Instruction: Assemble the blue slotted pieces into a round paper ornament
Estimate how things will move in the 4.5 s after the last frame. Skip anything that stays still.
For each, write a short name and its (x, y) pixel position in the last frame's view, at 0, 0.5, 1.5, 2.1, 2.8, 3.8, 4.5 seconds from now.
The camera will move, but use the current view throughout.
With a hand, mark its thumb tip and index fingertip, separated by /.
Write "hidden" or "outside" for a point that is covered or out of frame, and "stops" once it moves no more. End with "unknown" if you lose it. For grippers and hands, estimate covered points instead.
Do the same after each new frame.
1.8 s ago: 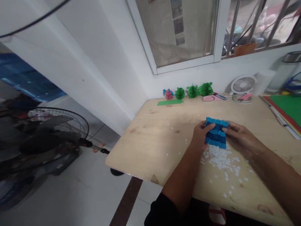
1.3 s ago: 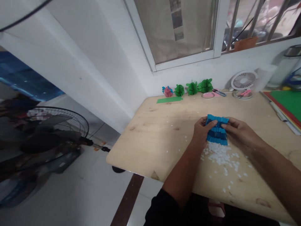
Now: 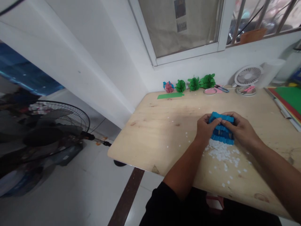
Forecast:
left hand: (223, 118)/(218, 119) (221, 119)/(219, 121) (216, 118)/(218, 120) (214, 117)/(216, 119) (221, 116)/(219, 118) stops

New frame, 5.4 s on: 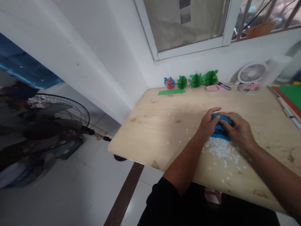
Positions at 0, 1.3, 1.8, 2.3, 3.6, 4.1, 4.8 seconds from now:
left hand: (221, 116)/(223, 109) (234, 129)/(229, 120) (225, 121)/(225, 113) (225, 119)/(221, 111) (227, 118)/(224, 117) (225, 120)/(221, 118) (226, 122)/(221, 121)
right hand: (220, 120)/(216, 116) (220, 121)/(220, 109) (237, 111)/(232, 105) (223, 119)/(220, 115) (226, 119)/(221, 117) (226, 119)/(221, 118) (224, 121)/(223, 120)

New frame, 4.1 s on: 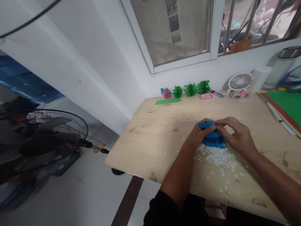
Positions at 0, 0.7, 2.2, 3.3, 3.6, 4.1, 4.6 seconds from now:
blue slotted paper ornament: (212, 135) (212, 136) (212, 137) (205, 128) stops
left hand: (217, 128)/(214, 126) (218, 129)/(214, 128) (218, 129)/(215, 129) (208, 120)/(207, 120) (206, 119)/(207, 119) (202, 117)/(204, 117) (205, 119)/(209, 118)
right hand: (217, 126)/(214, 126) (217, 128)/(216, 127) (217, 127)/(218, 128) (212, 127)/(206, 129) (210, 128)/(205, 129) (213, 126)/(205, 129) (211, 131)/(209, 129)

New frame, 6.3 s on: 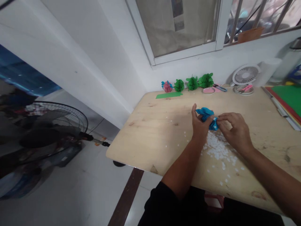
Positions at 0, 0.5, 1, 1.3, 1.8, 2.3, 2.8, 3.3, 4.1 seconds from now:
left hand: (217, 114)/(196, 105) (219, 114)/(197, 104) (220, 115)/(199, 104) (219, 116)/(199, 104) (209, 111)/(190, 104) (213, 112)/(193, 105) (220, 116)/(192, 106) (212, 116)/(189, 107) (214, 117)/(190, 106)
right hand: (217, 122)/(217, 122) (218, 121)/(218, 121) (218, 121)/(217, 122) (218, 122)/(218, 123) (220, 123)/(220, 124) (212, 122)/(211, 118) (213, 121)/(212, 119) stops

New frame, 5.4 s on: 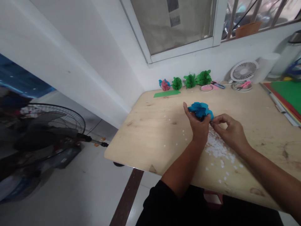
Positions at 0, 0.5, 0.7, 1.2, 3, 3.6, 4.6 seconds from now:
blue slotted paper ornament: (201, 112) (199, 111) (201, 112) (208, 114) (217, 124) stops
left hand: (212, 112)/(183, 104) (210, 111)/(182, 103) (213, 113)/(185, 103) (219, 119)/(194, 103) (217, 117)/(217, 113) (215, 115)/(214, 115) (216, 114)/(214, 113)
right hand: (213, 123)/(214, 124) (219, 117)/(220, 117) (218, 116)/(218, 118) (215, 118)/(217, 116) unknown

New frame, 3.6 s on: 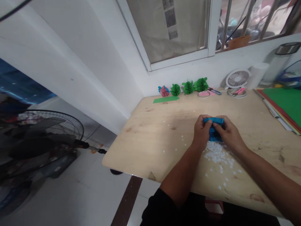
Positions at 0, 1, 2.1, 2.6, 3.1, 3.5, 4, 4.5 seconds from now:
left hand: (213, 120)/(211, 120) (213, 119)/(211, 118) (211, 119)/(213, 118) (212, 129)/(209, 112) (214, 130)/(213, 110) (210, 119)/(209, 111) (212, 119)/(214, 119) (216, 121)/(216, 120)
right hand: (212, 123)/(213, 122) (213, 124)/(211, 120) (212, 126)/(209, 120) (211, 125)/(208, 121) (211, 125)/(208, 120) (213, 121)/(210, 119) (216, 119)/(213, 118) (217, 119)/(211, 115)

